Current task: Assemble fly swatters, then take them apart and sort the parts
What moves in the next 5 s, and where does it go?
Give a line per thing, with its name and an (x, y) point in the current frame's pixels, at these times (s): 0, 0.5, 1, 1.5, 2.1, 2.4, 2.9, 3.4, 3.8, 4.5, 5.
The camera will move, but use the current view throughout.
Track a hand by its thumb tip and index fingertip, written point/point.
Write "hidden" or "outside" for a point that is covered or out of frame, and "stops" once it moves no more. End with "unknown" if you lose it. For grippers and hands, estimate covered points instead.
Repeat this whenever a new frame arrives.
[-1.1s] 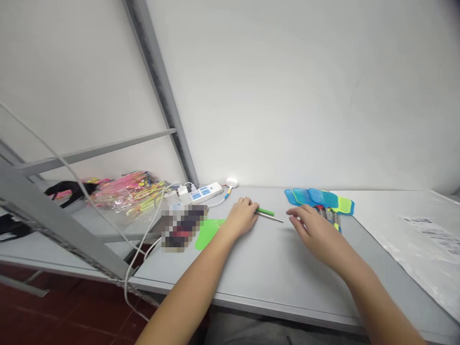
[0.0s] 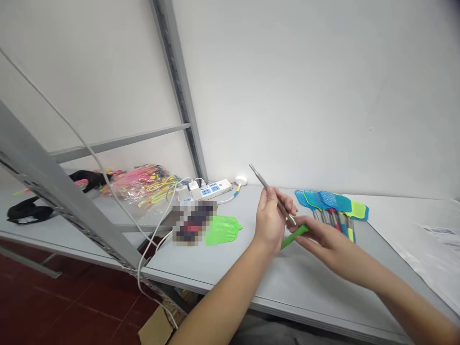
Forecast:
green mesh swatter head: (223, 230) (223, 230) (223, 230) (223, 230) (223, 230) (223, 230) (222, 228) (273, 250) (271, 247) (264, 241) (260, 241)
telescopic metal rod: (272, 194) (273, 203) (270, 212) (269, 232) (255, 247) (248, 251) (278, 242) (313, 273) (317, 274) (320, 265) (328, 275)
green handle grip: (294, 236) (305, 245) (301, 249) (294, 258) (282, 264) (274, 264) (302, 256) (342, 293) hidden hidden hidden
left hand: (271, 186)/(280, 196) (262, 195)/(274, 202) (259, 210)/(271, 215) (270, 236)/(281, 246) (239, 237)/(255, 248) (242, 241)/(257, 254) (245, 239)/(245, 227) (285, 265)/(276, 241) (283, 258)/(268, 229) (263, 233)/(252, 217) (284, 245)/(290, 243)
right hand: (298, 234)/(293, 233) (300, 249)/(293, 248) (299, 253)/(289, 258) (291, 263)/(276, 253) (281, 270)/(272, 269) (273, 268)/(263, 263) (298, 262)/(291, 252) (336, 293)/(324, 283) (337, 292)/(324, 280) (338, 290)/(323, 273) (341, 299)/(323, 277)

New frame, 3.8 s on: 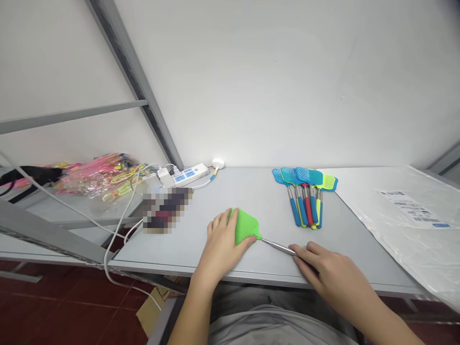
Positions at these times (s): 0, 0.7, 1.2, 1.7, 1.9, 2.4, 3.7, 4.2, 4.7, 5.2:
green mesh swatter head: (244, 226) (237, 222) (230, 222) (225, 221) (224, 224) (229, 218) (146, 233) (112, 189) (131, 142) (133, 126)
telescopic metal rod: (277, 246) (278, 238) (280, 247) (273, 249) (275, 254) (275, 264) (244, 251) (255, 232) (254, 199) (270, 199)
green handle grip: hidden hidden hidden hidden hidden (312, 300) (364, 286) (408, 284) (449, 282) (449, 286)
left hand: (252, 235)/(240, 209) (230, 215)/(222, 200) (247, 224)/(256, 221) (244, 226)/(251, 223) (245, 231)/(255, 227) (257, 243)/(273, 243) (253, 254)/(262, 252) (214, 217)/(221, 218) (197, 168)/(203, 174) (245, 181)/(255, 187)
right hand: (299, 258)/(291, 249) (300, 256)/(289, 243) (300, 264)/(286, 247) (293, 268)/(280, 257) (291, 270)/(278, 265) (290, 274)/(283, 295) (283, 267)/(274, 262) (331, 265)/(334, 266) (355, 249)/(360, 253) (323, 232)/(328, 238)

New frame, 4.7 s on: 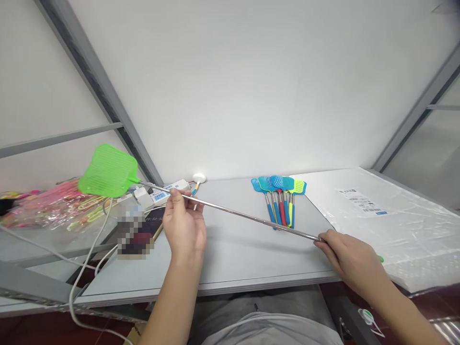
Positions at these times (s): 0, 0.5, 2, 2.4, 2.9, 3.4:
green mesh swatter head: (109, 172) (112, 158) (63, 172) (91, 189) (84, 244) (147, 230)
telescopic metal rod: (230, 211) (243, 209) (224, 204) (259, 214) (245, 224) (258, 230)
green handle grip: (379, 259) (365, 259) (371, 230) (401, 237) hidden hidden
left hand: (174, 188)/(181, 193) (218, 196)/(229, 200) (227, 202)/(237, 204) (233, 207)/(245, 206) (137, 232)/(151, 229) (174, 235)/(192, 217)
right hand: (317, 244)/(323, 247) (290, 233)/(296, 237) (310, 225)/(316, 220) (298, 223)/(300, 221) (319, 221)/(320, 214) (311, 234)/(306, 224)

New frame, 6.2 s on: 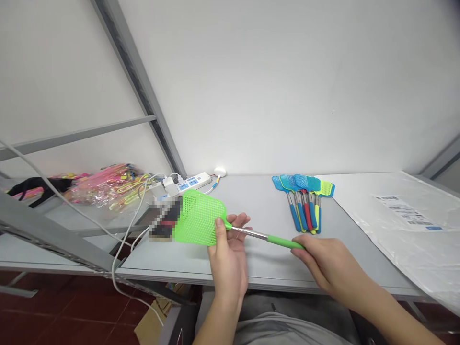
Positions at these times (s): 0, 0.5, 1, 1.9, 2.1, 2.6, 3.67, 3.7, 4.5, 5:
green mesh swatter head: (200, 218) (237, 162) (304, 161) (298, 170) (291, 173) (296, 188) (274, 183) (278, 185) (280, 188) (280, 188)
telescopic metal rod: (249, 233) (263, 198) (303, 181) (300, 187) (282, 187) (263, 196) (250, 183) (253, 184) stops
green handle grip: (286, 243) (285, 237) (297, 209) (237, 180) stops
bunch of colorful fly swatters: (303, 200) (303, 200) (303, 200) (303, 200) (288, 196) (268, 202) (253, 187) (256, 188) (258, 181) (258, 181)
left hand: (218, 216)/(231, 216) (268, 199)/(282, 204) (310, 182)/(302, 192) (297, 186)/(289, 194) (293, 188)/(280, 192) (268, 212)/(266, 190) (254, 192)/(248, 185) (255, 192)/(249, 184) (259, 207)/(261, 201) (259, 215)/(261, 196)
right hand: (292, 253)/(293, 258) (292, 230)/(284, 251) (325, 213)/(320, 219) (312, 202)/(312, 199) (276, 200)/(283, 195) (273, 212)/(266, 187) (249, 210)/(243, 191) (249, 215)/(244, 196) unknown

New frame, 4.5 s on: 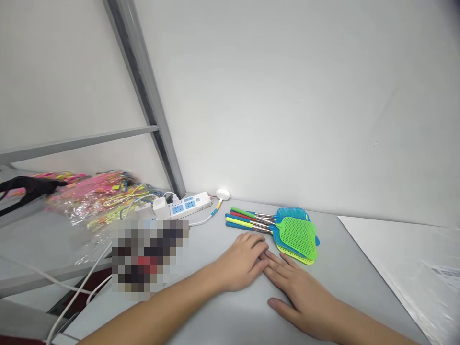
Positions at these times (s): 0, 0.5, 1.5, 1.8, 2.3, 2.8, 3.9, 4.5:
green mesh swatter head: (297, 236) (297, 236) (297, 236) (306, 214) (334, 247) (280, 249) (261, 252) (259, 247)
telescopic metal rod: (262, 220) (262, 220) (262, 220) (267, 208) (294, 277) (319, 308) (309, 289) (306, 290)
green handle grip: (242, 213) (242, 213) hidden hidden (252, 326) outside (356, 321) (351, 333)
left hand: (267, 264)/(272, 252) (267, 278)/(272, 243) (260, 216)/(262, 216) (261, 210)/(262, 213) (293, 284)/(288, 289) (268, 239)/(261, 261) (276, 288)/(282, 259) (256, 234)/(251, 231)

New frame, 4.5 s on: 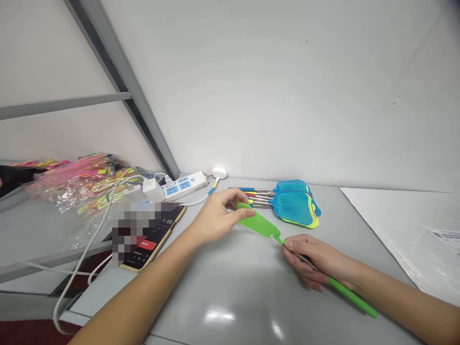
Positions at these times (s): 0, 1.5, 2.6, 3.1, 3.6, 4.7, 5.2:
green mesh swatter head: (257, 222) (251, 241) (241, 234) (207, 240) (179, 239) (180, 231) (180, 231)
telescopic metal rod: (306, 260) (291, 251) (286, 249) (284, 252) (281, 250) (252, 242) (265, 222)
green handle grip: (352, 297) (353, 270) (339, 252) (345, 261) (342, 262) (281, 245) (288, 233)
left hand: (254, 210)/(248, 207) (273, 263)/(269, 249) (267, 258)/(264, 240) (227, 256)/(226, 244) (208, 257)/(204, 234) (240, 237)/(240, 240) (254, 213)/(248, 216)
right hand: (283, 243)/(297, 265) (292, 252)/(282, 252) (281, 251)/(282, 253) (280, 256)/(280, 254) (280, 256)/(278, 254) (279, 248)/(289, 250) (291, 234)/(294, 244)

